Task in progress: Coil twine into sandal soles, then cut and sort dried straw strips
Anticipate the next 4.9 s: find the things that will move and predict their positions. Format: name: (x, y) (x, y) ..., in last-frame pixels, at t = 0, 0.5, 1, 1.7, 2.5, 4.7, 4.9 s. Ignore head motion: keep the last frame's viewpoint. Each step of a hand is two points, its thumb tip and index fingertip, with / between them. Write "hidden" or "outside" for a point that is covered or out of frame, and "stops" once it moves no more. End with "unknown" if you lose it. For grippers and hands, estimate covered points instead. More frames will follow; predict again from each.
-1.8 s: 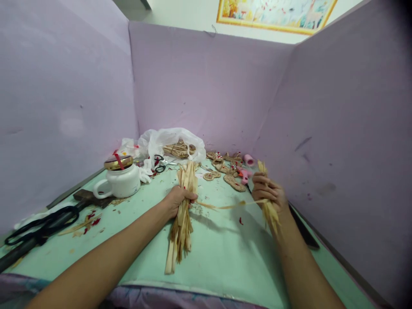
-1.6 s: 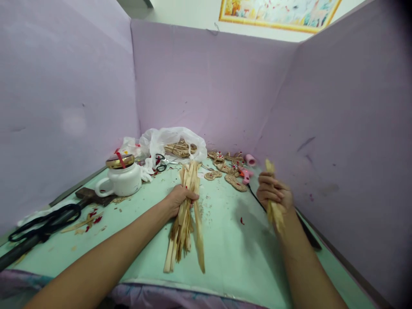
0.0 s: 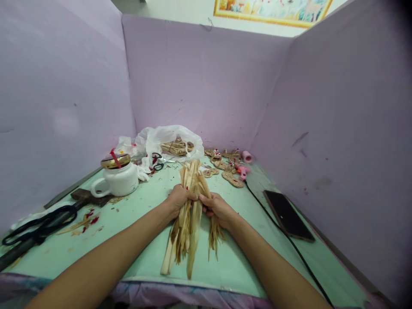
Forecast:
large bundle of dried husks: (185, 212) (181, 207) (175, 199) (183, 212) (184, 212) hidden (175, 200)
small bundle of torn husk strips: (212, 213) (222, 203) (267, 196) (218, 214) (216, 215) (263, 195) (250, 196)
left hand: (199, 200)/(202, 196) (195, 191)/(192, 187) (186, 185)/(184, 183) (200, 198)/(199, 193) (198, 199)/(196, 197) unknown
right hand: (197, 197)/(200, 201) (213, 184)/(215, 186) (266, 174)/(269, 177) (202, 195)/(206, 196) (200, 199)/(205, 200) (255, 171)/(258, 173) (238, 177)/(240, 176)

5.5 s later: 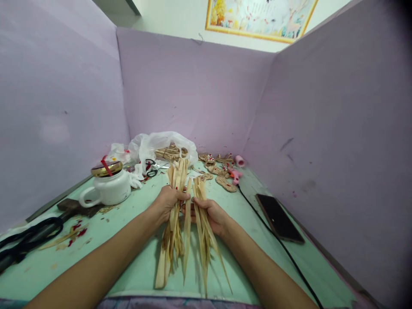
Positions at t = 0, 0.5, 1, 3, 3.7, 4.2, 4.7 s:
small bundle of torn husk strips: (203, 221) (203, 223) (204, 224) (209, 221) (212, 219) (217, 210) (205, 220)
left hand: (190, 197)/(187, 191) (192, 202)/(189, 195) (192, 203)/(190, 198) (189, 202)/(188, 195) (194, 205)/(195, 199) (190, 194)/(191, 196) (190, 191)/(196, 197)
right hand: (193, 200)/(183, 201) (193, 200)/(183, 200) (192, 199)/(185, 204) (194, 205)/(197, 201) (199, 205)/(206, 201) (208, 196)/(211, 197) (190, 198)/(196, 205)

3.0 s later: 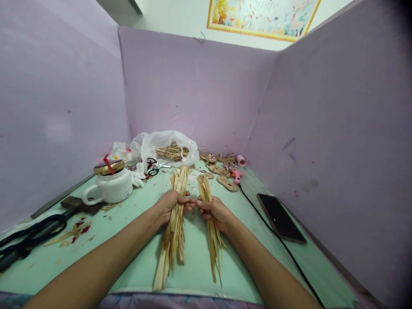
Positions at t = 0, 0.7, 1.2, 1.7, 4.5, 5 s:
large bundle of dried husks: (176, 218) (178, 219) (179, 218) (180, 220) (183, 210) (183, 209)
small bundle of torn husk strips: (210, 220) (213, 218) (218, 209) (207, 218) (215, 216) (214, 214)
left hand: (191, 201)/(189, 193) (195, 203)/(196, 197) (192, 193)/(192, 194) (192, 189)/(197, 196) (197, 206)/(198, 188) (198, 203)/(198, 185)
right hand: (196, 204)/(199, 200) (200, 204)/(207, 200) (209, 195)/(213, 196) (191, 197)/(198, 204) (206, 190)/(208, 194) (207, 194)/(206, 194)

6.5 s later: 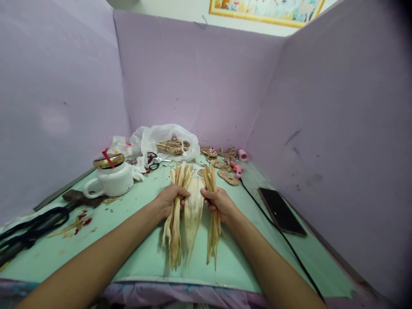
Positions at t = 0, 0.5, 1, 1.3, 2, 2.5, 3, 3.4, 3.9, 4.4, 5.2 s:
small bundle of torn husk strips: (214, 213) (214, 213) (211, 213) (212, 212) (209, 207) (209, 207) (227, 202) (259, 194) (222, 209) (217, 215) (210, 215)
right hand: (199, 192)/(204, 193) (200, 193)/(204, 193) (197, 188)/(200, 196) (199, 197)/(203, 198) (201, 197)/(203, 201) (203, 197)/(204, 200) (224, 185)/(225, 183) (252, 174)/(253, 172) (208, 190)/(207, 190) (201, 200)/(205, 201) (197, 201)/(201, 203)

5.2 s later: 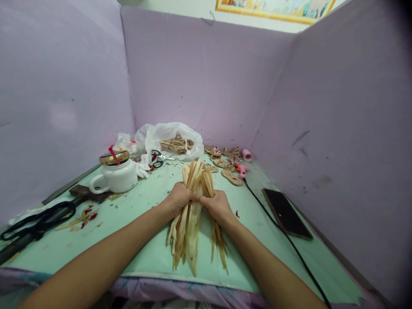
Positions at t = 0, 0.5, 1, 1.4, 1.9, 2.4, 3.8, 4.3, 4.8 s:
large bundle of dried husks: (187, 212) (182, 209) (180, 205) (180, 205) (184, 208) (185, 210) (179, 204) (183, 209) (184, 210)
small bundle of torn husk strips: (214, 215) (218, 211) (242, 197) (266, 194) (219, 211) (215, 214) (261, 199) (218, 215) (216, 217)
left hand: (197, 201)/(198, 194) (199, 197)/(196, 196) (194, 193)/(189, 191) (193, 193)/(188, 190) (197, 196)/(192, 193) (201, 198)/(198, 193) (193, 195)/(189, 192) (200, 199)/(199, 195) (198, 199)/(198, 196)
right hand: (201, 200)/(205, 202) (207, 195)/(209, 196) (235, 177)/(237, 178) (260, 174)/(264, 176) (206, 191)/(207, 192) (200, 198)/(204, 198) (262, 177)/(262, 173) (200, 197)/(204, 195) (199, 199)/(203, 201)

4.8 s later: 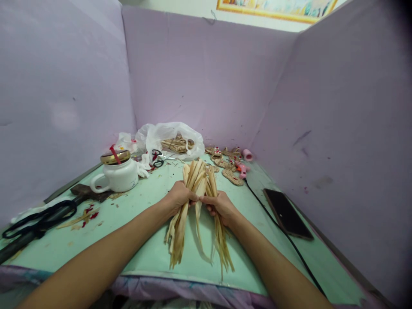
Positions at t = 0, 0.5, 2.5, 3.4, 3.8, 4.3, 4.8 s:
large bundle of dried husks: (184, 209) (185, 209) (172, 198) (187, 212) (188, 214) (190, 218) (187, 210)
small bundle of torn husk strips: (216, 216) (216, 216) (250, 201) (223, 208) (216, 205) (213, 207) (222, 208)
left hand: (199, 199)/(198, 196) (199, 200)/(198, 196) (187, 187)/(185, 185) (202, 196)/(201, 194) (203, 202)/(207, 195) (208, 207)/(209, 200) (199, 194)/(200, 192)
right hand: (199, 199)/(204, 200) (201, 199)/(203, 202) (245, 181)/(244, 178) (216, 193)/(215, 187) (203, 190)/(208, 190) (200, 192)/(205, 196) (215, 185)/(218, 187)

